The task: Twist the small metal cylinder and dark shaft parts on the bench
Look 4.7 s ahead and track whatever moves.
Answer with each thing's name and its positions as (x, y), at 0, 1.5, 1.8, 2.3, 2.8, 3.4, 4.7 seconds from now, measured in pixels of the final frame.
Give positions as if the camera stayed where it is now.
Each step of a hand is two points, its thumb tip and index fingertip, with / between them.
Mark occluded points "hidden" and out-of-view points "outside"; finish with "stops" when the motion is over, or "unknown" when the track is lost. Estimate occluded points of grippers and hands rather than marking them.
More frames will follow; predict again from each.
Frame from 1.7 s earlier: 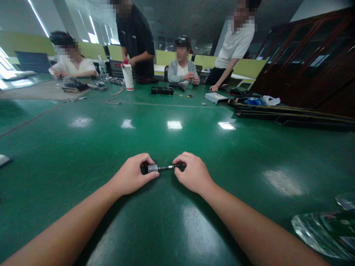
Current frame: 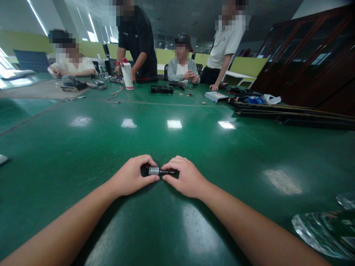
small black sleeve cap: (171, 173) (175, 170) (177, 168) (178, 165) (172, 169) (171, 174) (172, 174)
right hand: (164, 177)/(161, 172) (166, 173)/(167, 171) (168, 170)/(169, 169) (171, 166)/(170, 163) (168, 174)/(162, 164) (164, 178)/(161, 174) (165, 177)/(162, 175)

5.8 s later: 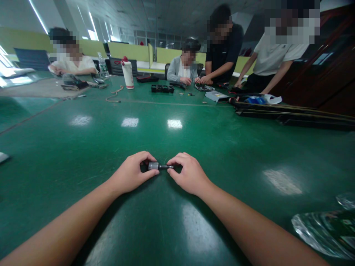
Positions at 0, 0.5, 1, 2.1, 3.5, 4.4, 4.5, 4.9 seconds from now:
small black sleeve cap: (176, 167) (180, 162) (173, 168) (171, 171) stops
left hand: (158, 171)/(156, 165) (157, 168)/(154, 163) (158, 173)/(156, 165) (159, 172)/(158, 168) (159, 174)/(159, 167) (160, 177)/(160, 168) (159, 176)/(160, 168) (157, 178)/(158, 170)
right hand: (170, 169)/(167, 167) (176, 164)/(173, 162) (170, 172)/(163, 165) (165, 174)/(161, 170) (167, 174)/(164, 171) (167, 173)/(165, 170) (165, 172)/(164, 170) (164, 174)/(161, 170)

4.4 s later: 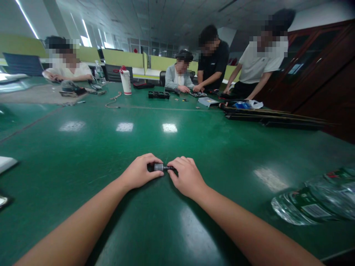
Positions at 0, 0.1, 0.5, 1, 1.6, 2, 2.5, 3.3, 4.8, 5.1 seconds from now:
silver cylinder with dark shaft: (160, 167) (161, 167) (159, 168) (147, 175) (149, 175) (150, 176) stops
small black sleeve cap: (172, 168) (171, 169) (173, 169) (170, 174) (175, 172) (171, 175) (168, 178) (167, 177) (169, 178) (172, 176)
left hand: (164, 173)/(163, 166) (163, 173)/(164, 166) (162, 174)/(162, 168) (151, 182)/(149, 174) (151, 182)/(150, 174) (152, 183)/(152, 175) stops
right hand: (169, 170)/(168, 168) (168, 169)/(167, 168) (167, 171)/(164, 168) (163, 177)/(160, 175) (171, 173)/(167, 171) (165, 178)/(159, 170) (163, 183)/(157, 174) (162, 183)/(156, 176) (162, 183)/(160, 180) (165, 181)/(163, 178)

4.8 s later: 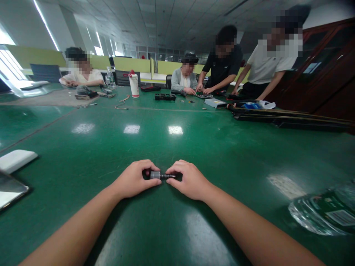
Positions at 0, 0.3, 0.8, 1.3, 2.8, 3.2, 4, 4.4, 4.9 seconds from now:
small black sleeve cap: (175, 176) (178, 174) (182, 171) (177, 175) (174, 177) (173, 177) (178, 175) (185, 170) (175, 177)
right hand: (169, 181)/(166, 177) (172, 179)/(169, 176) (177, 174)/(175, 172) (173, 179)/(167, 173) (170, 182)/(162, 174) (169, 183)/(163, 176) (172, 178)/(169, 176) (183, 173)/(179, 171) (172, 180)/(165, 174)

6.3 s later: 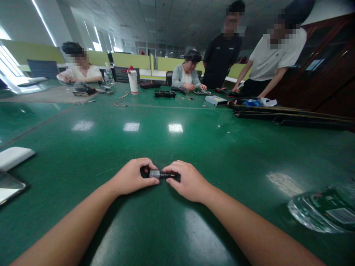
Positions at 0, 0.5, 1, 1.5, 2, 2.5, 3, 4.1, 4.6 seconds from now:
small black sleeve cap: (172, 176) (173, 176) (174, 176) (176, 175) (179, 173) (183, 171) (175, 175) stops
right hand: (168, 180)/(162, 174) (167, 181)/(161, 175) (168, 180)/(164, 176) (170, 178)/(168, 176) (173, 177)/(170, 174) (180, 173)/(177, 171) (171, 180)/(163, 170) (168, 179)/(161, 175) (168, 179)/(163, 176)

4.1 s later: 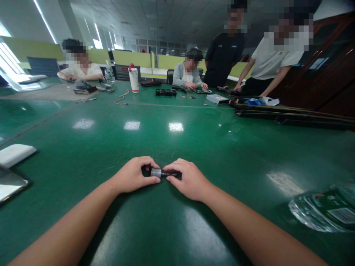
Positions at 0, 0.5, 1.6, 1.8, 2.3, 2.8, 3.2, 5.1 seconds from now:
small black sleeve cap: (174, 174) (174, 175) (180, 172) (181, 170) (184, 167) (179, 171) (175, 172) hidden
right hand: (169, 178)/(162, 173) (169, 178)/(163, 175) (173, 175)/(170, 173) (176, 174)/(173, 172) (181, 170)/(177, 168) (173, 174)/(168, 169) (172, 177)/(164, 169) unknown

